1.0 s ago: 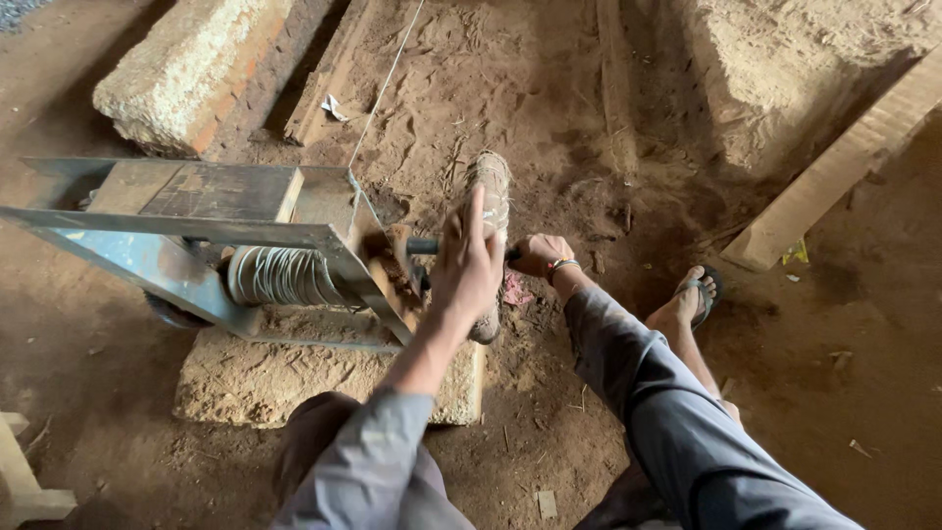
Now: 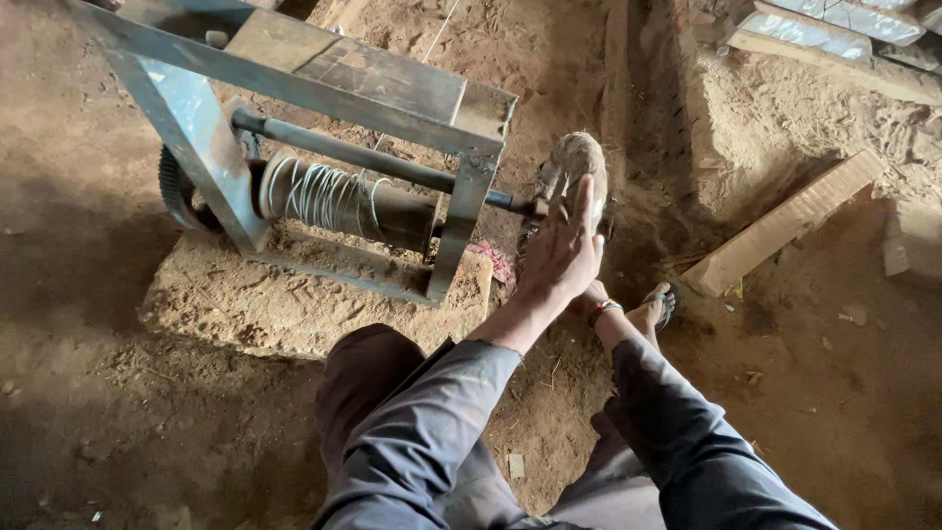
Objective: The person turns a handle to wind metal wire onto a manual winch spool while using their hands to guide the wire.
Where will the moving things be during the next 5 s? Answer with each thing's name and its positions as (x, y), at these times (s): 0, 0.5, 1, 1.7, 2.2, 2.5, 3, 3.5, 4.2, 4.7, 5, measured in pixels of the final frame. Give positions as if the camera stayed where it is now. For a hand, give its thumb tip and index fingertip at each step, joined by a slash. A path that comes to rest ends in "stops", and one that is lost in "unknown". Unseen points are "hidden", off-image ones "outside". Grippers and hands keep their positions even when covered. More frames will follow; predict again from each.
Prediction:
cloth-wrapped winch wheel with crank handle: (562, 213) (559, 216) (550, 215) (547, 223) (535, 215) (536, 214) (538, 213) (534, 219) (519, 222) stops
left hand: (597, 233)/(581, 176) (589, 220)/(592, 161) (572, 185)/(574, 138) (568, 167)/(554, 152) (569, 106)/(565, 107) (464, 41)/(436, 20) (436, 53)/(389, 81) (431, 65)/(394, 83) (426, 57)/(391, 85) (425, 59)/(391, 77) (417, 57)/(384, 80)
right hand: (552, 271)/(549, 266) (557, 305)/(560, 294) (551, 295)/(558, 284) (567, 246)/(576, 241) (571, 191)/(587, 204) (574, 167)/(593, 185) (575, 158)/(590, 162) (568, 163)/(577, 162) (548, 181)/(560, 179) (532, 210)/(543, 209) (526, 216)/(540, 219)

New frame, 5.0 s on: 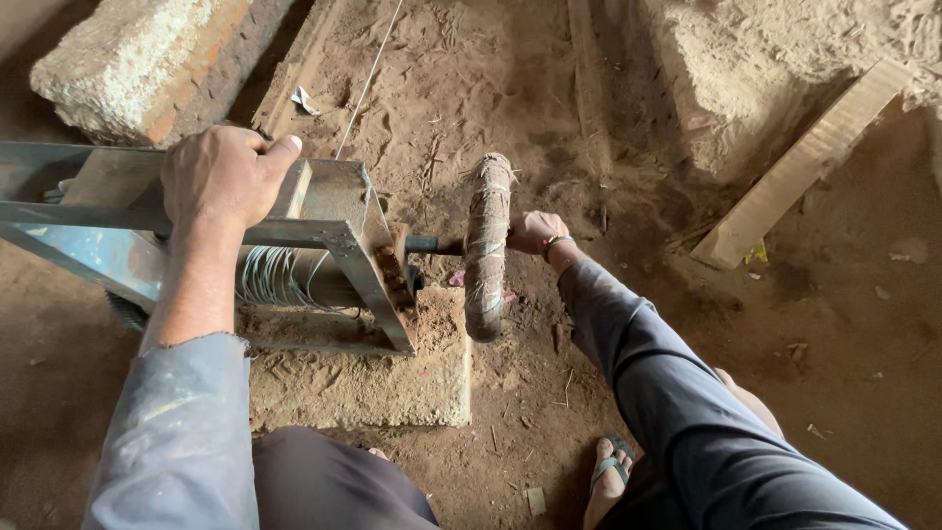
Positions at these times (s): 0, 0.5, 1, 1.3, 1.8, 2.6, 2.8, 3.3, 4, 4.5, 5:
left hand: (293, 144)/(272, 173) (289, 148)/(268, 176) (280, 151)/(262, 181) (277, 152)/(267, 172) (277, 147)/(264, 172) (268, 122)/(259, 141) (405, 194)/(399, 192) (486, 227)/(465, 170) (489, 193)/(473, 172) (509, 156)/(488, 135) (504, 290)/(462, 234)
right hand: (498, 239)/(516, 236) (497, 280)/(513, 277) (501, 313)/(516, 310) (504, 324)/(517, 321) (511, 333)/(523, 332) (513, 325)/(508, 321) (508, 322)/(513, 320) (510, 318)/(517, 311) (516, 253)/(527, 250) (513, 218)/(533, 230) (519, 177)/(539, 190)

